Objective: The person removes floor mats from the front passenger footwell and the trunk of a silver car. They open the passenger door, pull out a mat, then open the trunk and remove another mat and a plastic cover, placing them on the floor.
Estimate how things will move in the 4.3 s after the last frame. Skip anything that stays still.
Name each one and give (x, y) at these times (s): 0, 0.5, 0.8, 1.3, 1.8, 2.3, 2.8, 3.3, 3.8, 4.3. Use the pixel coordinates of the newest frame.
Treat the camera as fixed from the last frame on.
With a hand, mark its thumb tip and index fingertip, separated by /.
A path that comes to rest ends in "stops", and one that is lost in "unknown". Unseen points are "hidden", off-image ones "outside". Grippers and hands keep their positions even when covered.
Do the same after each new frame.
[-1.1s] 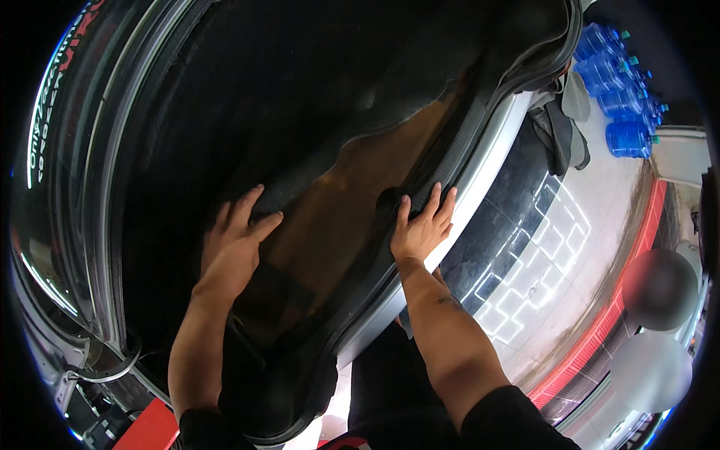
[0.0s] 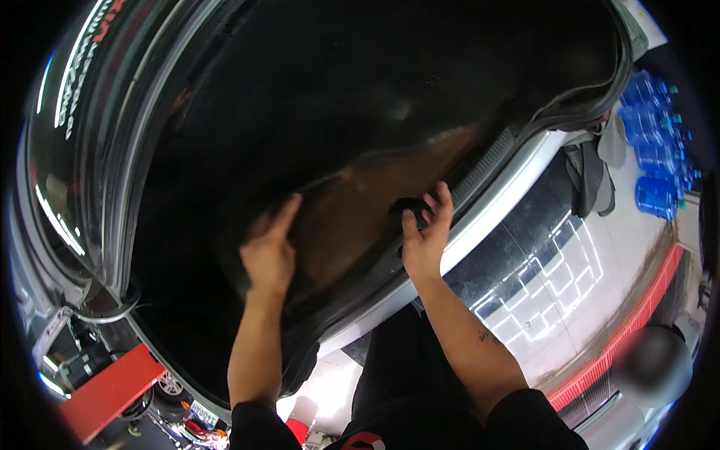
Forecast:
dark gray trunk carpet mat: (326, 124) (301, 87) (259, 73) (299, 87) (310, 83) (320, 101) (346, 134) (332, 160) (338, 167) (352, 169)
brown spare tire cover board: (349, 208) (353, 172) (349, 160) (353, 174) (354, 173) (351, 185) hidden hidden hidden hidden
left hand: (273, 233)/(291, 197) (182, 209)/(186, 188) (156, 218)/(156, 194) (207, 220)/(216, 193) (209, 213)/(219, 188) (216, 229)/(228, 206) (298, 297)/(299, 293) (275, 285)/(286, 268) (284, 289)/(286, 282) (251, 318)/(252, 307)
right hand: (408, 214)/(442, 184) (425, 152)/(436, 164) (429, 153)/(433, 166) (427, 157)/(440, 161) (425, 157)/(437, 159) (421, 174)/(441, 150) (429, 141)/(432, 130) (409, 114)/(415, 114) (427, 133)/(428, 139) (452, 114)/(442, 123)

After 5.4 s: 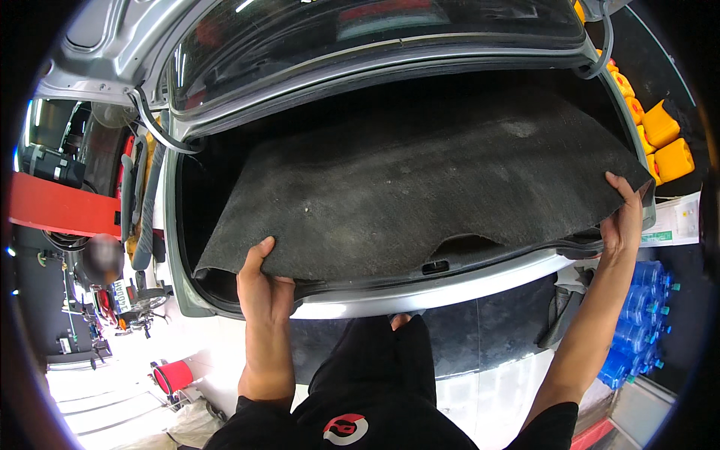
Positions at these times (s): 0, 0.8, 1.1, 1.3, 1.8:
dark gray trunk carpet mat: (411, 174) (374, 158) (388, 162) (383, 148) (388, 122)
brown spare tire cover board: hidden (583, 158) (585, 159) (589, 164) (621, 167)
left hand: (267, 240)/(269, 231) (240, 248)/(204, 248) (246, 251)/(231, 228) (213, 233)/(209, 216) (193, 214)/(186, 203)
right hand: (608, 174)/(618, 157) (596, 107)/(596, 106) (586, 111)/(588, 108) (599, 108)/(598, 106) (645, 107)/(642, 100)

